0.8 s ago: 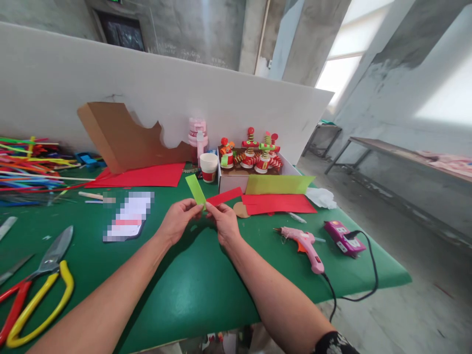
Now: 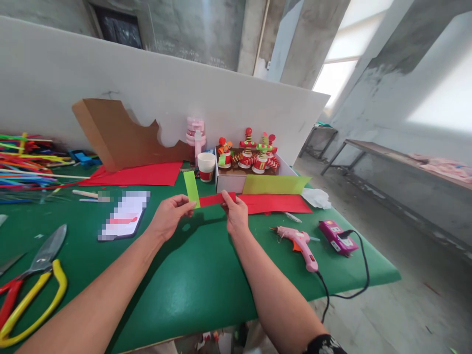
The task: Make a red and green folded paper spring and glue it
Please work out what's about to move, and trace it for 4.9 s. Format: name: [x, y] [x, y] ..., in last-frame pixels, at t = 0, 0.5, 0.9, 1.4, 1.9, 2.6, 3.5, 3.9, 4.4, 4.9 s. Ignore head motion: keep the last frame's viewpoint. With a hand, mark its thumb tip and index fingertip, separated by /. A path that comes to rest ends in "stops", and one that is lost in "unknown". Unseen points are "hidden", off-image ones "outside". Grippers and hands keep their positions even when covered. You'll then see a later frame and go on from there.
left hand: [201, 202]/[192, 205] [201, 204]/[193, 206] [204, 204]/[192, 208] [203, 205]/[193, 209] [199, 211]/[195, 208] [209, 209]/[208, 205] [201, 201]/[196, 203] stops
right hand: [221, 191]/[223, 195] [207, 202]/[210, 205] [200, 203]/[204, 207] [200, 201]/[201, 207] [201, 200]/[200, 209] [209, 196]/[206, 201] [201, 200]/[205, 202] [201, 201]/[204, 203] [198, 205]/[202, 203] [199, 203]/[205, 208]

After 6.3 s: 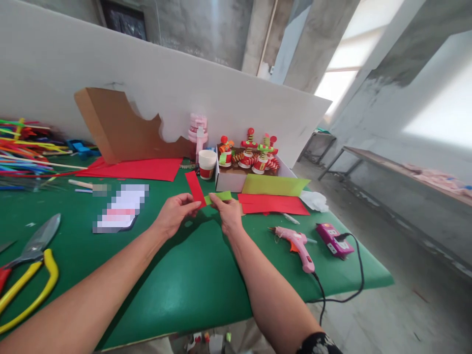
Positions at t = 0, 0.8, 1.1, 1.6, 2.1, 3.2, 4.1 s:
left hand: [206, 202]/[197, 204] [202, 202]/[195, 203] [202, 202]/[192, 204] [204, 201]/[194, 204] [200, 205]/[195, 205] [208, 204]/[206, 199] [206, 202]/[198, 201]
right hand: [209, 193]/[211, 196] [201, 199]/[205, 203] [201, 199]/[203, 205] [200, 197]/[201, 202] [200, 197]/[201, 201] [205, 194]/[205, 196] [203, 194]/[206, 202]

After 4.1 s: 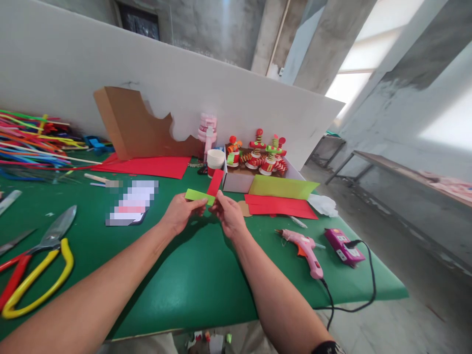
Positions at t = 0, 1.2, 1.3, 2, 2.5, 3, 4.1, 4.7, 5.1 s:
left hand: [214, 201]/[206, 200] [210, 196]/[203, 198] [207, 191]/[203, 196] [212, 197]/[203, 202] [196, 182]/[193, 189] [209, 196]/[201, 198] [207, 205]/[204, 202] [216, 202]/[213, 199] [211, 199]/[204, 200]
right hand: [212, 193]/[214, 201] [202, 204]/[209, 204] [207, 200]/[214, 201] [207, 199]/[213, 201] [209, 198]/[216, 201] [208, 200]/[215, 199] [209, 194]/[208, 200] [219, 192]/[215, 196] [212, 193]/[211, 196]

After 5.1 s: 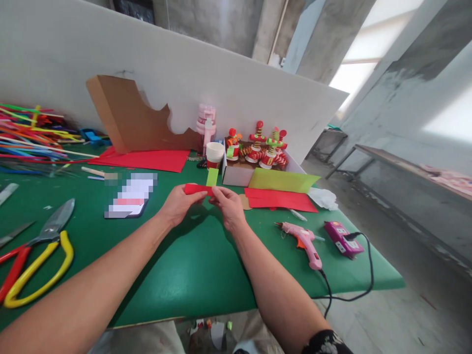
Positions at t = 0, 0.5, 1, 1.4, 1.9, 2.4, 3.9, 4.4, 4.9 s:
red and green folded paper strips: [207, 188] [207, 188] [208, 190] [208, 189] [211, 190] [211, 186] [211, 194] [216, 205] [217, 213]
left hand: [211, 191]/[204, 193] [209, 192]/[205, 192] [211, 191]/[207, 194] [213, 193]/[210, 195] [204, 184]/[198, 187] [212, 189]/[206, 192] [212, 201]/[205, 202] [213, 207]/[205, 209] [214, 212]/[205, 213]
right hand: [211, 185]/[211, 189] [207, 190]/[211, 195] [210, 188]/[214, 195] [209, 188]/[214, 196] [211, 188]/[215, 196] [209, 186]/[214, 193] [209, 190]/[214, 193] [229, 175]/[224, 182] [211, 192]/[216, 195]

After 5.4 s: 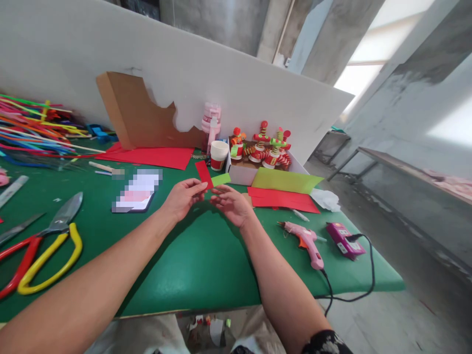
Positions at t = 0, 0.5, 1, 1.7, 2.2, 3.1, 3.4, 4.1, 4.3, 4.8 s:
left hand: [211, 184]/[203, 188] [217, 186]/[210, 190] [211, 185]/[203, 187] [213, 187]/[206, 188] [216, 190]/[209, 191] [218, 192]/[209, 192] [214, 180]/[211, 192] [216, 189]/[209, 191] [214, 188]/[206, 191] [213, 186]/[204, 192]

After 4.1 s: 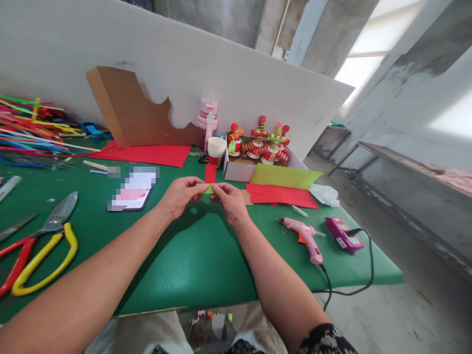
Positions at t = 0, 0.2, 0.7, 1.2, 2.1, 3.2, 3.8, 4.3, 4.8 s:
left hand: [214, 186]/[206, 188] [211, 185]/[203, 188] [210, 183]/[202, 189] [216, 187]/[208, 190] [219, 187]/[210, 199] [215, 187]/[205, 190] [212, 185]/[201, 186] [214, 186]/[203, 189] [215, 187]/[204, 188]

